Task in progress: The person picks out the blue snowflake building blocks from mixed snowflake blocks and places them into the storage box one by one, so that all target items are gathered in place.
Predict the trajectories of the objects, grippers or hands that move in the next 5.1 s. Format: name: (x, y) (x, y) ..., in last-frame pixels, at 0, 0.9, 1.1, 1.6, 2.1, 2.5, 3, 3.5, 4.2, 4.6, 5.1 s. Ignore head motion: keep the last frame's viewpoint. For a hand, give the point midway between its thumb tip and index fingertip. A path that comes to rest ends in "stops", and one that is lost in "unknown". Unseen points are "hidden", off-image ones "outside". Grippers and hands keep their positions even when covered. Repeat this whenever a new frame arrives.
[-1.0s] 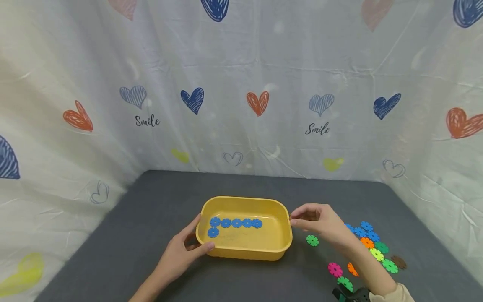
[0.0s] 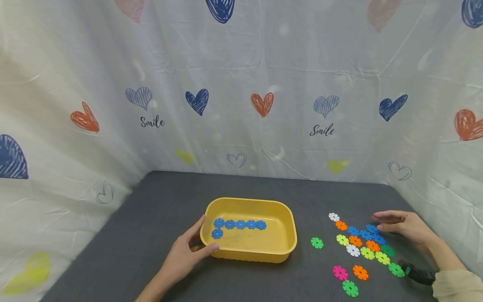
blue snowflake block: (371, 228) (371, 227) (371, 229) (370, 227) (368, 226) (367, 225) (370, 223) (359, 220) (332, 214) (319, 216) (298, 223)
right hand: (373, 222) (370, 229) (370, 230) (369, 229) (367, 228) (367, 226) (369, 222) (359, 217) (333, 214) (321, 216) (299, 221)

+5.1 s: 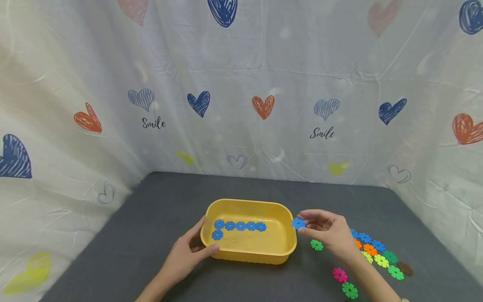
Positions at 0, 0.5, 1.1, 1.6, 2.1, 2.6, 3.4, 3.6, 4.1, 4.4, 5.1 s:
blue snowflake block: (299, 223) (276, 229) (250, 227) (242, 225) (235, 230) (231, 237) stops
right hand: (299, 222) (275, 229) (247, 228) (239, 225) (233, 231) (231, 237) stops

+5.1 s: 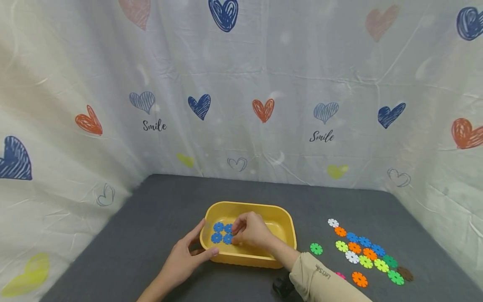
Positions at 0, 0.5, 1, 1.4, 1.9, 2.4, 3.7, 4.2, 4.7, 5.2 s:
right hand: (230, 238) (231, 234) (242, 224) (286, 217) (347, 228) (375, 241) (375, 248) stops

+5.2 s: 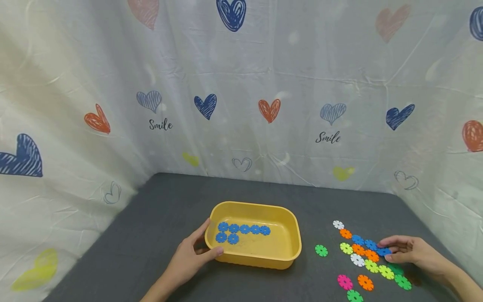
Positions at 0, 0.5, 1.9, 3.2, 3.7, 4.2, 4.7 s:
blue snowflake block: (383, 252) (384, 251) (379, 241) (317, 244) (314, 247) (300, 247) (286, 241)
right hand: (381, 251) (381, 250) (373, 241) (313, 247) (309, 250) (296, 249) (282, 243)

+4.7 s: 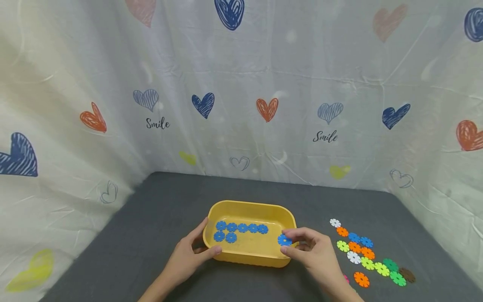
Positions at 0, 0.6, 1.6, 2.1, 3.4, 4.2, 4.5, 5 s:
blue snowflake block: (285, 240) (250, 228) (242, 238) stops
right hand: (280, 242) (247, 230) (238, 240) (237, 240) (237, 236) (252, 225) (278, 223) (327, 224)

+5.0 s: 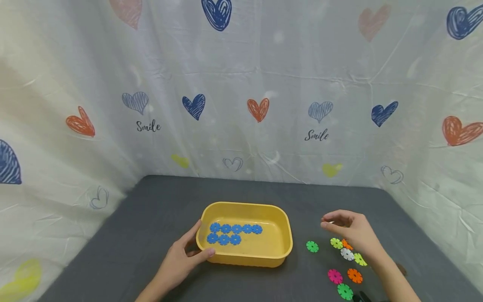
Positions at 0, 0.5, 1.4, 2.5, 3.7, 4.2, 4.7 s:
right hand: (320, 222) (351, 221) (361, 237) (358, 240) (356, 242) (358, 238) (356, 234)

